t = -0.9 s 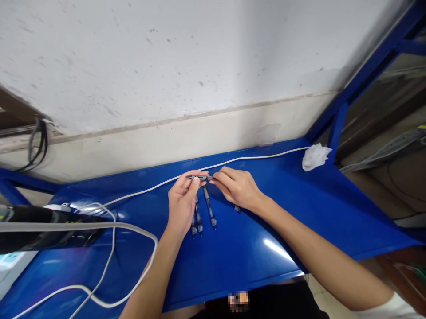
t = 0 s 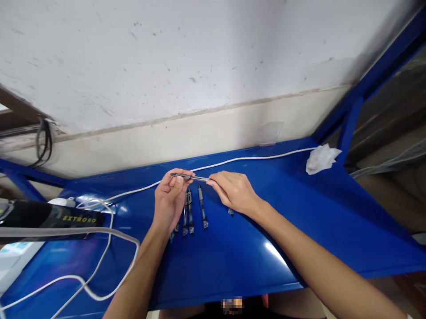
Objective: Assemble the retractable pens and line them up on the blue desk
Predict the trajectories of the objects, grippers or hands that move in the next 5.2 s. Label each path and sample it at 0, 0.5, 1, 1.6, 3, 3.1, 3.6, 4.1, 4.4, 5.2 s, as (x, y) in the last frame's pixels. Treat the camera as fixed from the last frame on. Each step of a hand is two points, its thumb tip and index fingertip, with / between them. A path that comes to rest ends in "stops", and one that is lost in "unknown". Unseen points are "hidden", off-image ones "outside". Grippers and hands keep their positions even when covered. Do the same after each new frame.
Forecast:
black retractable pen with grey grip: (193, 177) (193, 178) (191, 178) (200, 176) (237, 180) (234, 175) (218, 178) (198, 205) (200, 213) (200, 213)
black retractable pen with grey grip: (230, 210) (230, 210) (230, 210) (230, 210) (230, 210) (230, 210) (230, 210) hidden hidden (220, 200)
black retractable pen with grey grip: (202, 207) (202, 207) (202, 207) (202, 207) (202, 207) (202, 207) (192, 217) stops
left hand: (184, 177)/(183, 173) (183, 177)/(184, 174) (180, 177)/(182, 174) (191, 182)/(191, 179) (205, 191)/(210, 190) (207, 192)/(212, 199) (192, 181)/(200, 184) (172, 177)/(185, 175) (184, 178)/(192, 179) (188, 180)/(195, 181)
right hand: (210, 184)/(209, 183) (210, 183)/(213, 186) (205, 190)/(207, 183) (215, 168)/(218, 170) (243, 152)/(251, 171) (241, 154)/(246, 170) (221, 171)/(207, 175) (193, 233)/(201, 213) (208, 197)/(210, 190) (215, 195)/(222, 191)

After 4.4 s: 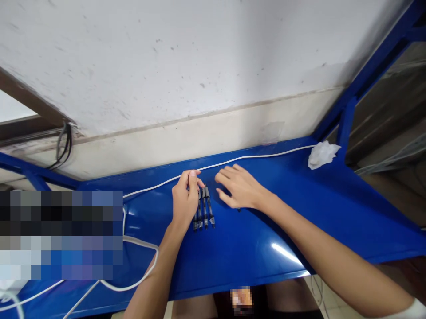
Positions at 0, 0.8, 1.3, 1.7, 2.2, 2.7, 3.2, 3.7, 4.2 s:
black retractable pen with grey grip: hidden (229, 194) (219, 187) (215, 178) (217, 169) (215, 176) stops
left hand: (195, 173)/(202, 175) (199, 174)/(205, 176) (195, 173)/(201, 175) (203, 177)/(210, 173) (214, 168)/(221, 158) (208, 174)/(211, 170) (209, 174)/(209, 173) (207, 174)/(209, 168) (208, 173)/(205, 171)
right hand: (217, 191)/(218, 186) (223, 191)/(229, 187) (220, 191)/(221, 192) (217, 184)/(216, 184) (219, 179)/(211, 172) (216, 184)/(211, 178) (216, 183)/(218, 185) stops

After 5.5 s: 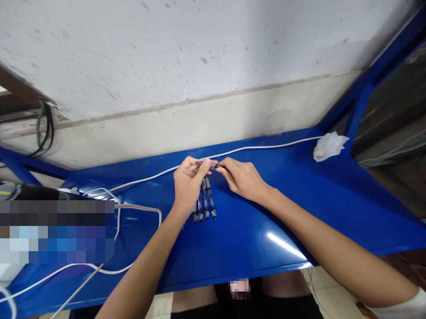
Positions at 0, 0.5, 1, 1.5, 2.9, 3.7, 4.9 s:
black retractable pen with grey grip: (214, 165) (215, 164) (215, 165) (216, 164) (207, 159) (203, 157) (215, 163)
left hand: (210, 160)/(206, 167) (210, 159)/(205, 167) (211, 159)/(205, 167) (217, 166)/(215, 157) (198, 155)/(197, 156) (194, 154)/(194, 155) (216, 165)/(215, 160)
right hand: (219, 170)/(220, 170) (219, 169)/(222, 171) (219, 169)/(223, 171) (222, 168)/(224, 173) (221, 165)/(220, 162) (221, 165)/(220, 161) (219, 169)/(223, 167)

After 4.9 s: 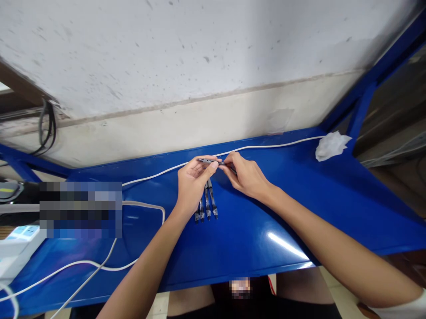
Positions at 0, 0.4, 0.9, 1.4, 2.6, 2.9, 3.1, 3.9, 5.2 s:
black retractable pen with grey grip: (217, 162) (216, 162) (216, 162) (217, 163) (217, 162) (216, 163) (217, 163) (217, 162) (253, 163)
left hand: (218, 164)/(217, 159) (218, 163)/(217, 159) (218, 165)/(215, 154) (219, 167)/(213, 155) (217, 166)/(209, 151) (216, 166)/(209, 152) (215, 163)/(210, 159) (213, 161)/(212, 159) (200, 156)/(206, 158)
right hand: (221, 168)/(224, 166) (223, 168)/(222, 167) (223, 168)/(223, 170) (222, 169)/(224, 169) (224, 168)/(222, 167) (222, 170)/(221, 168) (223, 169)/(221, 168) (224, 169)/(222, 172) (261, 136)/(265, 153)

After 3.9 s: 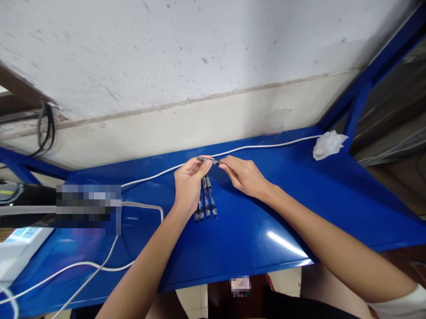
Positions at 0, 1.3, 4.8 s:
black retractable pen with grey grip: (216, 162) (251, 163) (218, 193)
black retractable pen with grey grip: hidden (239, 178) (231, 173)
left hand: (211, 161)/(211, 159) (198, 156)/(204, 158) (208, 252)/(219, 275)
right hand: (222, 168)/(221, 172) (259, 136)/(263, 153) (230, 172)/(234, 171)

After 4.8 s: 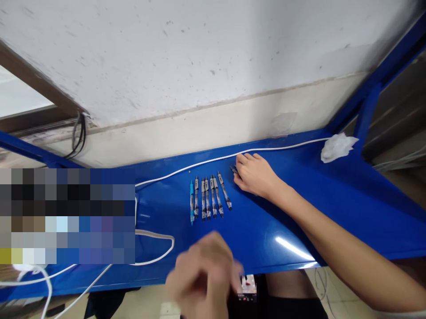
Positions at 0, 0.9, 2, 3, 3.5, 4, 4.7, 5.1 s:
black retractable pen with grey grip: (237, 175) (227, 162) hidden hidden hidden hidden hidden hidden
left hand: (215, 242)/(225, 264) (226, 159)/(233, 150) unknown
right hand: (236, 174)/(240, 173) (230, 168)/(229, 164) unknown

